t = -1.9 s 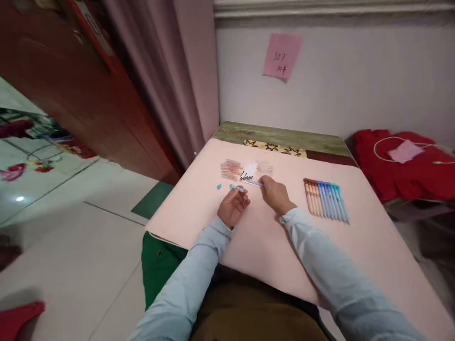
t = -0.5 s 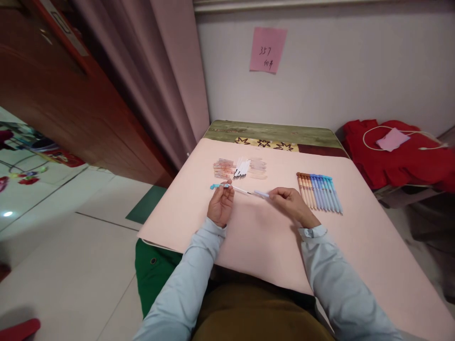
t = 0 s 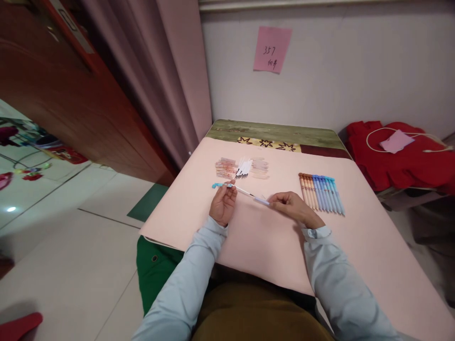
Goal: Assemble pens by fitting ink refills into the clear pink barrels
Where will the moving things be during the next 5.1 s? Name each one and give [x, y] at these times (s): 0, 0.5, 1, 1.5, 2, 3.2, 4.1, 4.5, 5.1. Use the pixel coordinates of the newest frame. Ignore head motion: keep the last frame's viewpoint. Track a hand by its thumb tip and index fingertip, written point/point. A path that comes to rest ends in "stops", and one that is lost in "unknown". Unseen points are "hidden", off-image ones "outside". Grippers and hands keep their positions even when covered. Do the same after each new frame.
blue pen section with refill: [227, 185] [228, 185] [228, 185] [228, 185] [232, 187] [234, 188] stops
pale blue pen barrel: [263, 201] [264, 200] [263, 200] [259, 199] [257, 200] [256, 199] [256, 198] [256, 198] [253, 197]
left hand: [226, 185]/[229, 182] [225, 186]/[229, 182] [226, 186]/[229, 183] [227, 186]/[229, 180] [234, 188]/[236, 186] [238, 187]/[239, 189] [242, 190]/[241, 189] stops
right hand: [271, 205]/[269, 208] [271, 205]/[270, 208] [271, 205]/[269, 208] [266, 205]/[264, 208] [263, 205]/[262, 206] [264, 204]/[263, 204] [258, 203]/[260, 201] stops

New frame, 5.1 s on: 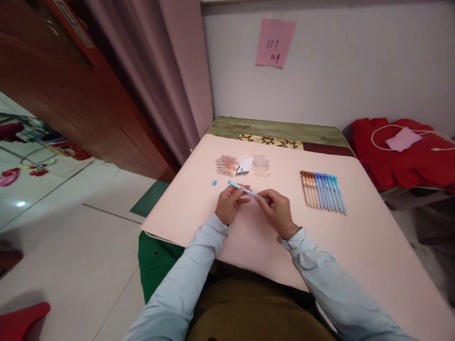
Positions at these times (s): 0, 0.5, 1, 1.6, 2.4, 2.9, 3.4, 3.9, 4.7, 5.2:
blue pen section with refill: [236, 186] [234, 185] [235, 186] [237, 187] [239, 189] [242, 183] [266, 169] [246, 187] [244, 190] [254, 178]
pale blue pen barrel: [252, 194] [252, 194] [252, 194] [250, 196] [251, 198] [253, 193] [274, 182] [262, 192] [255, 195] [262, 189]
small blue pen cap: [214, 183] [214, 183] [214, 183] [214, 183] [214, 183] [213, 182] [221, 180] [236, 186] [237, 186] [249, 171]
left hand: [244, 189]/[243, 186] [243, 187]/[241, 187] [244, 189]/[242, 187] [244, 190]/[245, 189] [247, 192]/[247, 192] [224, 182]/[220, 176] [223, 183]/[224, 176] [238, 186]/[236, 183] [238, 187]/[237, 182] [228, 180]/[228, 174]
right hand: [257, 198]/[258, 199] [254, 200]/[257, 192] [260, 195]/[259, 207] [254, 200]/[257, 205] [254, 201]/[255, 204] [257, 197]/[258, 201] [277, 184]/[273, 183] [268, 193]/[265, 192] [261, 198]/[260, 197] [264, 192]/[265, 190]

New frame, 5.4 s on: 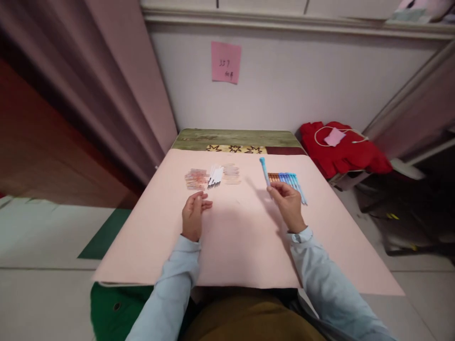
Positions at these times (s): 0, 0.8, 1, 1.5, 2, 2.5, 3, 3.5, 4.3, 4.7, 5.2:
blue pen section with refill: [264, 170] [300, 184] stops
pale blue pen barrel: [268, 183] [304, 197] stops
small blue pen cap: [262, 161] [297, 175] stops
left hand: [200, 196]/[203, 193] [205, 196]/[207, 195] [205, 196]/[208, 195] [207, 198]/[210, 197] [208, 197]/[210, 197] [209, 198]/[210, 197] [209, 200]/[211, 198] stops
right hand: [269, 188]/[270, 185] [306, 190]/[307, 193] [309, 188]/[307, 193] [307, 192]/[308, 194] [311, 191]/[308, 193] [279, 192]/[278, 192] [236, 201]/[238, 203] [237, 201]/[237, 203] [250, 190]/[250, 188] [241, 175]/[242, 176] [234, 160]/[235, 161]

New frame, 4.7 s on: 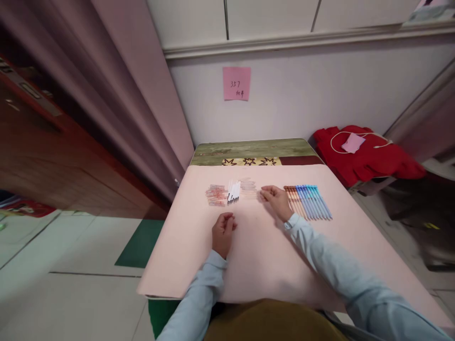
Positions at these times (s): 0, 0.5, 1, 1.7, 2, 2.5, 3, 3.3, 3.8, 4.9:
clear pink pen barrel: hidden hidden hidden hidden hidden [216, 205] [216, 205] [238, 205] [242, 208] [238, 205]
left hand: [232, 218]/[233, 216] [232, 218]/[234, 217] [233, 218]/[234, 217] [213, 205]/[212, 202] [209, 209]/[212, 204] [227, 207]/[207, 199] [226, 204]/[207, 197] [245, 209]/[239, 201] [248, 210]/[246, 204] [236, 208]/[233, 200]
right hand: [260, 190]/[261, 190] [251, 172]/[251, 174] [265, 179]/[264, 178] [259, 193]/[258, 194] [259, 193]/[258, 194] [259, 193]/[258, 194] [257, 194]/[257, 194] [244, 207]/[240, 201] [247, 206]/[239, 204] [241, 206]/[244, 203]

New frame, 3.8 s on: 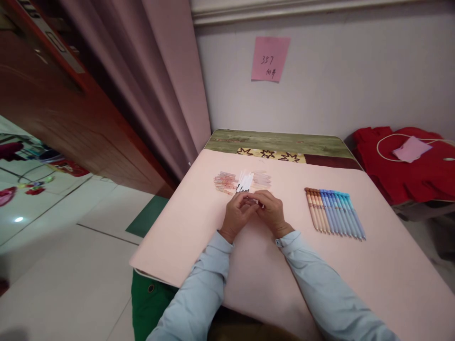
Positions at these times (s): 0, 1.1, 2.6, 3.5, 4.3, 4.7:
clear pink pen barrel: [250, 201] [246, 197] [245, 193] [242, 195] stops
left hand: [257, 205]/[255, 198] [243, 200]/[241, 190] [241, 193]/[241, 194] [246, 198]/[244, 193] [243, 194]/[243, 193] [241, 193]/[241, 191]
right hand: [256, 200]/[247, 196] [249, 199]/[253, 196] [259, 191]/[261, 191] [254, 195]/[256, 197] [263, 188]/[262, 194] [271, 162]/[269, 163]

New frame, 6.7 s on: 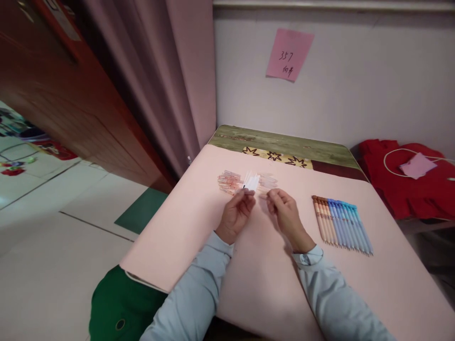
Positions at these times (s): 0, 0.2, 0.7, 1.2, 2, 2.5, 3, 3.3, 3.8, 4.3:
clear pink pen barrel: [248, 192] [238, 190] [235, 189] [236, 189] [237, 191] [241, 193] [239, 199] [239, 201] [249, 196] [250, 197]
left hand: [245, 192]/[245, 191] [236, 190]/[237, 188] [230, 190]/[233, 186] [233, 190]/[234, 187] [235, 190]/[236, 186] [240, 192]/[243, 191] [239, 196]/[237, 198] [238, 197]/[236, 202] [249, 197]/[251, 195] [251, 198]/[252, 195]
right hand: [272, 192]/[271, 200] [288, 190]/[287, 195] [257, 201]/[254, 193] [255, 200]/[255, 198] [257, 202]/[258, 196] [255, 203]/[258, 203] [260, 202]/[263, 205] stops

